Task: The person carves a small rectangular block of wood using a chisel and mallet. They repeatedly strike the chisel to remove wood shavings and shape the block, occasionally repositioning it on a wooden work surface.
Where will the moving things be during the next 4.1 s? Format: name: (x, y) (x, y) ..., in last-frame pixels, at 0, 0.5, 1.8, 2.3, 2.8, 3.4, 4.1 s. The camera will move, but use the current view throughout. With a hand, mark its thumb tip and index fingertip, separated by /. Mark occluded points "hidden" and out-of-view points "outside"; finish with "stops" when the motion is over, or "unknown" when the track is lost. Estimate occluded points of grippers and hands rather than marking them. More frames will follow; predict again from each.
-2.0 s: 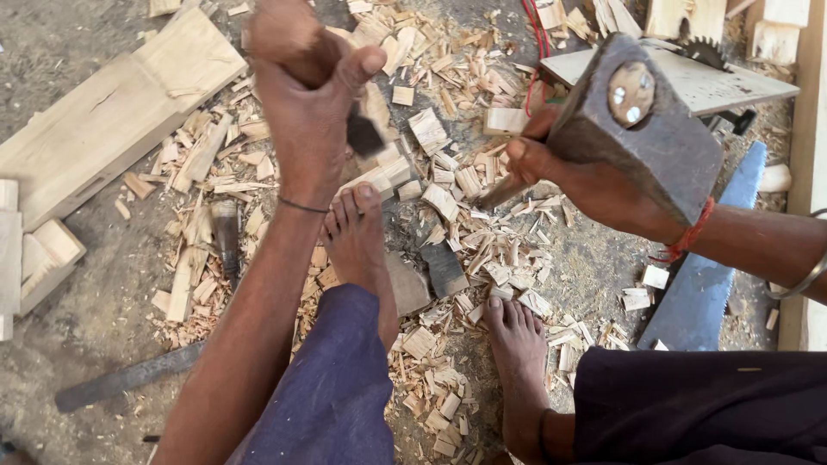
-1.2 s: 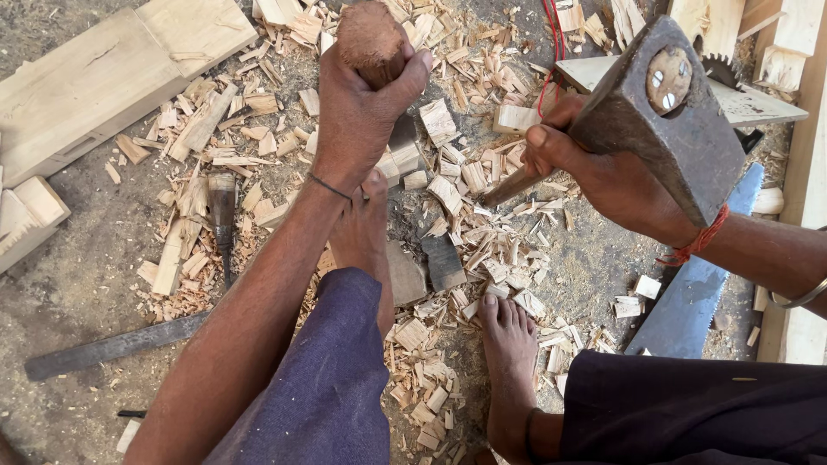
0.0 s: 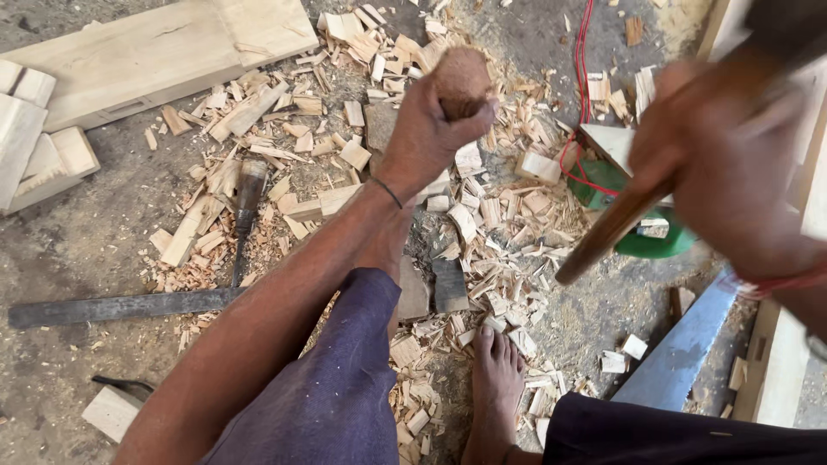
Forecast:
wide chisel with wooden handle: (459, 98) (466, 119) (462, 95) (461, 97) (475, 94) (480, 102) (487, 109)
iron-headed adze hammer: (698, 136) (603, 137) (593, 157) (592, 161) (604, 162) (607, 142) (620, 136)
left hand: (499, 114)/(483, 89) (500, 137)/(484, 104) (500, 109)/(486, 85) (504, 109)/(485, 81) (514, 113)/(501, 99) (511, 121)/(496, 94) (514, 129)/(504, 109)
right hand: (657, 109)/(642, 160) (559, 158)/(556, 164) (550, 174)/(564, 205) (550, 176)/(557, 197) (561, 173)/(586, 206) (571, 142)/(587, 190) (592, 137)/(597, 173)

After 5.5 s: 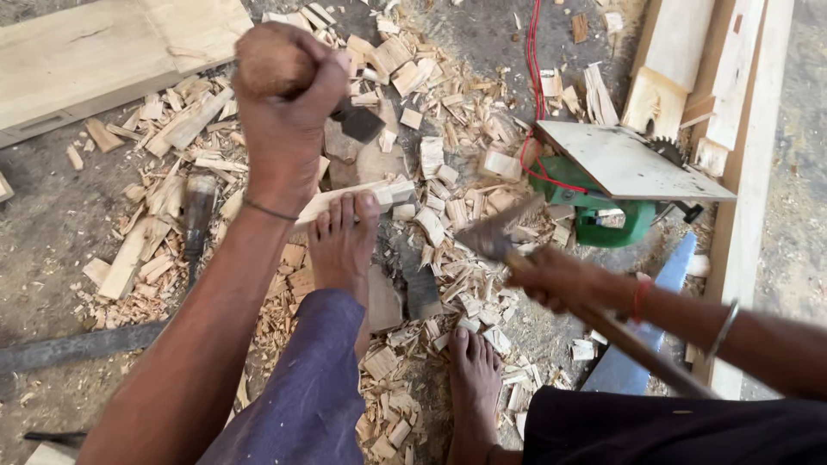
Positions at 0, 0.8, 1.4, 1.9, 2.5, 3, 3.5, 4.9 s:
wide chisel with wooden handle: (317, 90) (481, 178) (551, 153) (618, 127) (553, 182) (439, 125) (466, 119) (438, 114)
iron-headed adze hammer: (549, 282) (522, 294) stops
small rectangular wood block: (349, 199) (349, 199) (349, 199) (358, 249) (299, 254) (238, 198) (246, 201) (369, 167)
left hand: (359, 71)/(339, 65) (504, 186)/(490, 173) (407, 191)/(405, 157) (381, 234)/(384, 213) (330, 308)/(331, 274) (297, 263)/(338, 237) (356, 281)/(347, 206) (362, 251)/(333, 203)
right hand: (513, 281)/(527, 285) (459, 215)/(454, 215) (534, 154)/(516, 168) (609, 121)/(594, 131) (535, 198)/(528, 190) (417, 141)/(426, 147) (446, 124)/(453, 119) (482, 68)/(441, 115)

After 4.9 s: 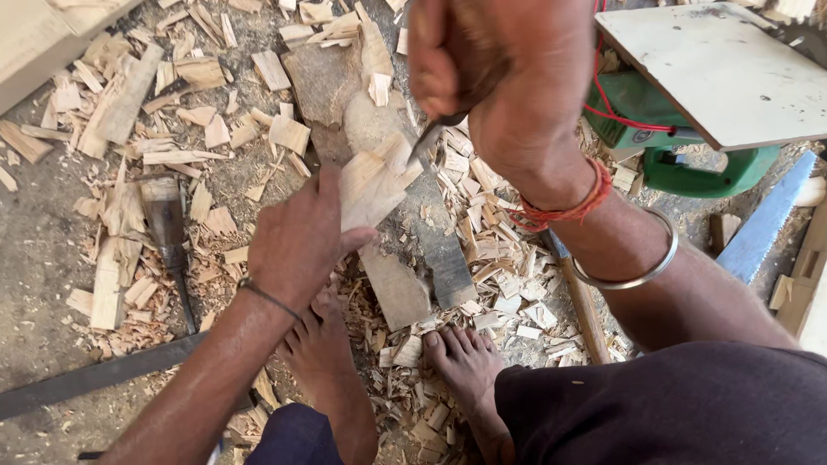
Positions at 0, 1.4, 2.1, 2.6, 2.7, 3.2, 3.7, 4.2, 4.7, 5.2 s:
wide chisel with wooden handle: (459, 93) (430, 136) (524, 75) (447, 127) (467, 111) (511, 93) (482, 110) (445, 140) (500, 108) (421, 156)
left hand: (377, 243)/(333, 186) (378, 237)/(339, 179) (378, 233)/(339, 188) (382, 238)/(340, 179) (382, 238)/(340, 175) (384, 236)/(339, 179) (383, 237)/(343, 170) (377, 232)/(344, 164) (380, 231)/(339, 168) (378, 242)/(337, 181)
right hand: (537, 8)/(463, 85) (444, 332)/(439, 317) (445, 340)/(441, 325) (444, 342)/(448, 334) (442, 338)/(446, 330) (555, 95)/(469, 102) (485, 95)/(446, 111) (484, 77)/(461, 88) (610, 53)/(467, 88) (552, 55)/(460, 99)

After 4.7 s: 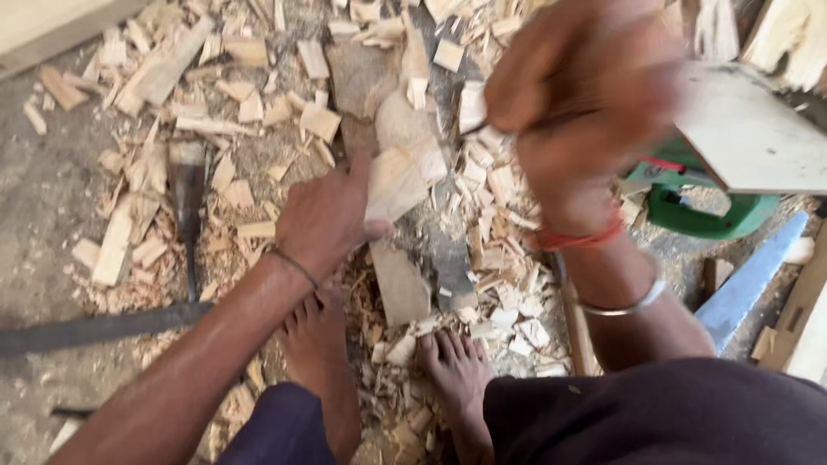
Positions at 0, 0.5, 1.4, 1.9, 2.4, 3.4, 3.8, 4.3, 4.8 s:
wide chisel with wooden handle: (543, 110) (460, 146) (503, 144) (492, 129) (505, 142) (459, 156) (480, 147) (560, 121) (461, 155)
small rectangular wood block: (388, 189) (383, 191) (365, 206) (368, 204) (373, 203) (371, 201) (373, 202) stops
left hand: (392, 226)/(360, 160) (386, 237)/(356, 173) (377, 242)/(333, 201) (372, 241)/(339, 197) (378, 243)/(340, 196) (378, 243)/(343, 190) (381, 239)/(344, 193) (383, 239)/(350, 193) (386, 245)/(349, 188)
right hand: (653, 69)/(512, 91) (599, 66)/(501, 102) (541, 121)/(487, 141) (557, 84)/(481, 114) (558, 97)/(476, 125) (523, 93)/(464, 126) (560, 120)/(482, 129) (598, 115)/(524, 120) (530, 86)/(481, 132)

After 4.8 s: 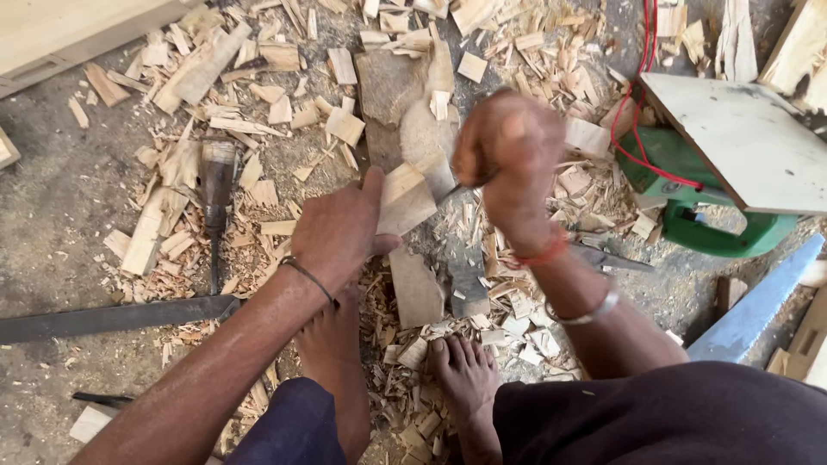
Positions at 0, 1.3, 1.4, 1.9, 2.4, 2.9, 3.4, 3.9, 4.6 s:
wide chisel with wooden handle: (485, 168) (541, 141) (475, 171) (528, 148) (467, 176) (531, 160) (538, 153) (505, 151) (470, 181)
left hand: (401, 250)/(368, 194) (398, 250)/(367, 193) (398, 251)/(366, 198) (397, 246)/(366, 199) (391, 249)/(360, 204) stops
right hand: (557, 107)/(504, 147) (593, 132)/(514, 136) (563, 114)/(506, 130) (587, 107)/(510, 142) (526, 113)/(521, 106) (576, 134)/(516, 148) (582, 119)/(514, 127) (581, 114)/(506, 127) (529, 126)/(483, 161)

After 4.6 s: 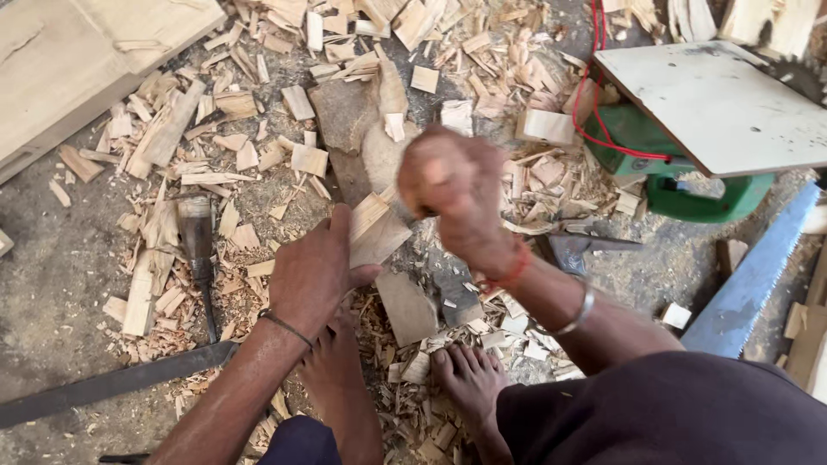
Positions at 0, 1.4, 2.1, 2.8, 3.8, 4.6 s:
wide chisel with wooden handle: (424, 200) (486, 182) (471, 178) (468, 174) (456, 182) (458, 177)
small rectangular wood block: (370, 232) (352, 225) (347, 245) (341, 251) (333, 248) (352, 244)
left hand: (378, 275)/(341, 234) (366, 260)/(330, 203) (360, 279)/(326, 224) (367, 283)/(319, 220) (334, 280)/(312, 228) (362, 268)/(333, 234)
right hand: (466, 139)/(436, 177) (582, 163)/(499, 153) (491, 160)/(455, 166) (484, 161)/(449, 164) (478, 161)/(445, 166) (476, 176)/(441, 179)

